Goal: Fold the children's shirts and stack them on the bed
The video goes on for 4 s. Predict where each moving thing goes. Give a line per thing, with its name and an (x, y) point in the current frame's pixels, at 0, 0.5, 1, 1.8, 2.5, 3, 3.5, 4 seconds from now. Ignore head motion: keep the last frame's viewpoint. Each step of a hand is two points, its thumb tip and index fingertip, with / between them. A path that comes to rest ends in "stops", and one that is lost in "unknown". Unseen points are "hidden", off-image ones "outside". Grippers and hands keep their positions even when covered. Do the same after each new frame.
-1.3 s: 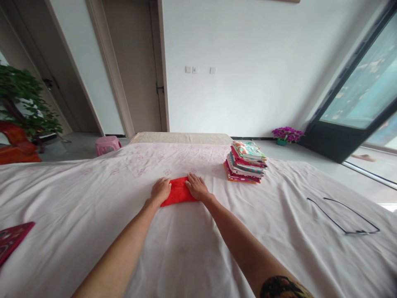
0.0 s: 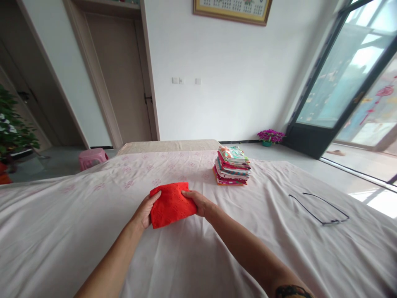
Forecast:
red shirt: (171, 204) (208, 173) (235, 149) (234, 150) (234, 154) stops
left hand: (163, 193)/(167, 189) (163, 196)/(159, 191) (165, 196)/(162, 192) (166, 196)/(162, 192) (159, 200)/(160, 194) (153, 201)/(152, 195) stops

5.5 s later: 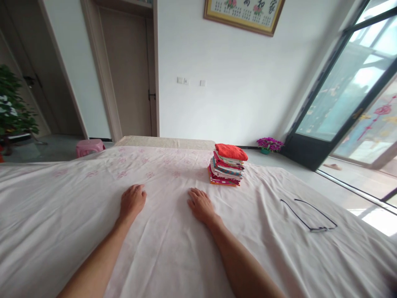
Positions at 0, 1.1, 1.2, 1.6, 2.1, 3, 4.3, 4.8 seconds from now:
red shirt: (231, 151) (230, 150) (229, 150) (230, 149) (195, 155) (178, 173) (167, 184) (151, 182)
white shirt with green and peach print: hidden hidden hidden hidden hidden (157, 187) hidden (181, 189)
pink shirt with cartoon print: hidden hidden hidden hidden (168, 169) (158, 198) (155, 205) (155, 205)
white shirt with red and black lettering: hidden hidden hidden hidden (174, 188) (156, 229) stops
left hand: (142, 191)/(143, 186) (144, 192)/(145, 187) (144, 192)/(145, 186) (144, 192)/(145, 186) (142, 190)/(144, 185) (154, 182)/(159, 182) (144, 172)/(145, 169) (118, 167)/(120, 164)
right hand: (190, 201)/(188, 193) (219, 159)/(224, 147) (218, 160)/(222, 147) (220, 158)/(224, 153) (191, 176)/(189, 171) (192, 167)/(189, 167) (185, 167)/(177, 172) (186, 171)/(182, 168)

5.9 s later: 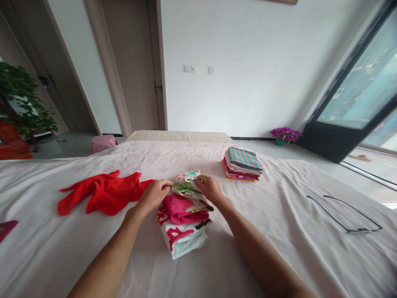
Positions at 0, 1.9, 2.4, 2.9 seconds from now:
white shirt with green and peach print: (187, 181) hidden (99, 178) (99, 178)
white patterned shirt with yellow trim: (198, 201) (198, 201) (187, 187) (194, 187)
right hand: (195, 179)/(196, 185) (210, 175)/(203, 168) (195, 184)/(197, 190) (194, 174)/(193, 180)

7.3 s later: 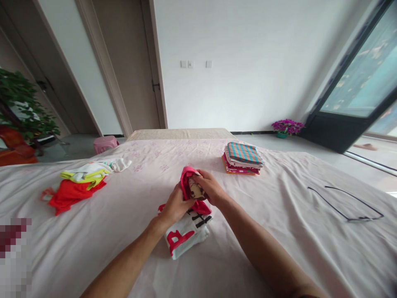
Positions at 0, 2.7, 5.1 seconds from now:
pink shirt with cartoon print: (194, 187) hidden (68, 213)
white shirt with red and black lettering: (186, 231) (186, 231) (161, 201)
right hand: (193, 175)/(193, 176) (200, 186)/(194, 184) (210, 173)/(208, 168)

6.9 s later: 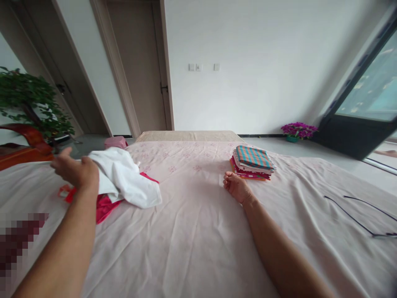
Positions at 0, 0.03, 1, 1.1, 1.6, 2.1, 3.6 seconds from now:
white shirt with red and black lettering: (123, 177) (88, 182) stops
teal and orange striped shirt: (254, 157) (254, 157) (254, 157) (254, 157) (254, 155) hidden (199, 188)
right hand: (227, 178)/(227, 174) (227, 178)/(227, 174) (221, 180)/(221, 177) (221, 177)/(222, 175) (240, 160)/(244, 153) unknown

